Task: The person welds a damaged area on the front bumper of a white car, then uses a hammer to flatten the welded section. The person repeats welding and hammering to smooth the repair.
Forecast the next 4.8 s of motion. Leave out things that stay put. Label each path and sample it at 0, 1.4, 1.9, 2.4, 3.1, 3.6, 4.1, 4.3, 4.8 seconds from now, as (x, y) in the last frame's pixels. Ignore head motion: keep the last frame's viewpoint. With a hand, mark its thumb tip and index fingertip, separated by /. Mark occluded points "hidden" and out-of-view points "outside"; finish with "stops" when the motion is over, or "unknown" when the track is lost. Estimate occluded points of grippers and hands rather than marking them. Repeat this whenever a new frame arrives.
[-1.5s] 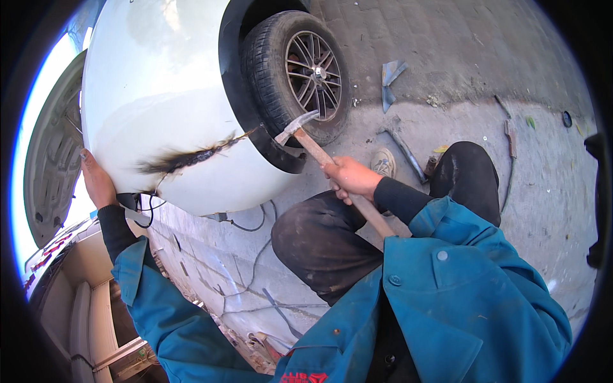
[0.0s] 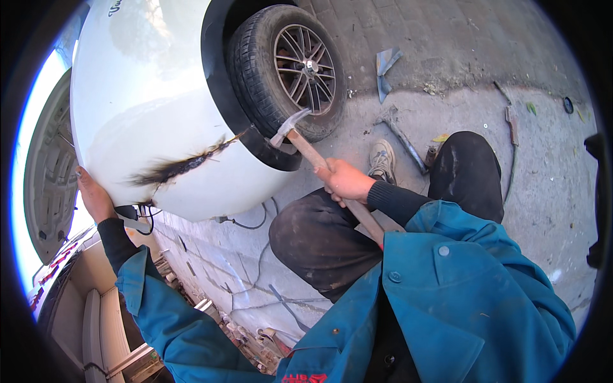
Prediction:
claw hammer with wooden handle: (329, 174) (335, 160) (326, 172) (339, 157) (336, 162) (330, 166) (339, 144) (329, 155) (334, 147)
right hand: (319, 161)/(325, 172) (318, 147)/(322, 160) (311, 167)/(317, 178) (321, 144)/(326, 156) (320, 150)/(325, 161) (314, 159)/(322, 172) (319, 130)/(324, 144) (310, 143)/(318, 158) (316, 135)/(322, 150)

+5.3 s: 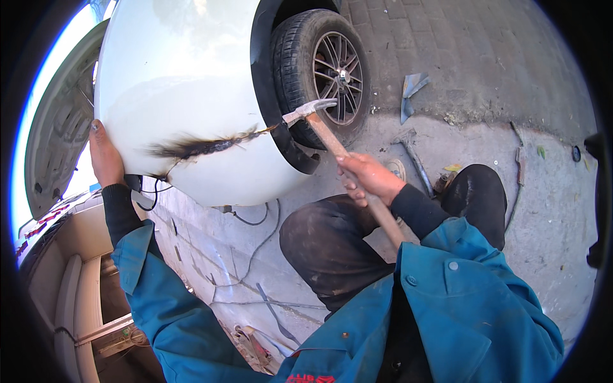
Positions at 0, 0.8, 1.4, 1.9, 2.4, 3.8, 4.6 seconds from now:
claw hammer with wooden handle: (351, 169) (352, 170) (342, 169) (330, 177) (322, 170) (321, 172) (293, 177)
left hand: (94, 122)/(102, 121) (96, 122)/(102, 121) (99, 118)/(103, 120) (104, 115)/(99, 122) (101, 117)/(100, 120) (102, 117)/(101, 122) (107, 113)/(102, 121)
right hand: (341, 153)/(344, 168) (338, 157)/(342, 171) (343, 165)/(350, 172) (339, 176)/(345, 171) (334, 174)/(340, 168) (329, 175)/(336, 169) (318, 173)/(321, 164)

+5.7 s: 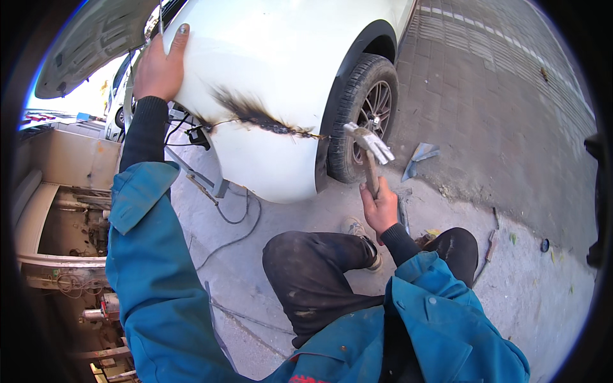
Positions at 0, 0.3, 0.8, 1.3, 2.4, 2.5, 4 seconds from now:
claw hammer with wooden handle: (374, 186) (432, 180) (472, 213) (463, 229) stops
welding torch: (492, 240) (492, 240) (492, 240) (495, 236) (504, 226) (504, 228) (253, 260)
left hand: (186, 30)/(162, 35) (177, 34)/(165, 41) (155, 53)/(151, 43) (126, 70)/(123, 61) (186, 29)/(171, 45) (184, 26)/(173, 43) (181, 24)/(183, 16)
right hand: (363, 185)/(371, 186) (422, 163)/(424, 168) (459, 207)/(460, 210) (481, 256)/(488, 255) (498, 227)/(499, 213) (498, 229)/(500, 214) (364, 212)/(370, 206)

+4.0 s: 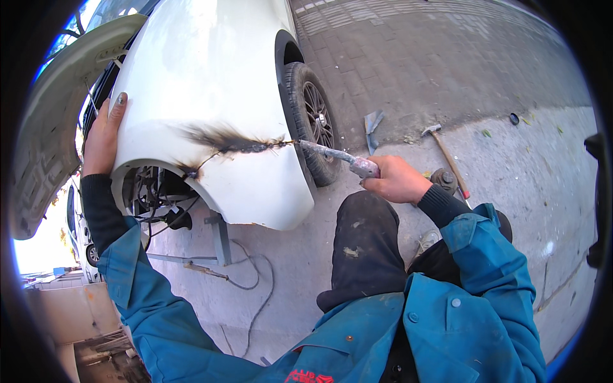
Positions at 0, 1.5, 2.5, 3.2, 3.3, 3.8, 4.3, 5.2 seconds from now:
welding torch: (362, 167) (360, 162) (352, 165) (351, 164) stops

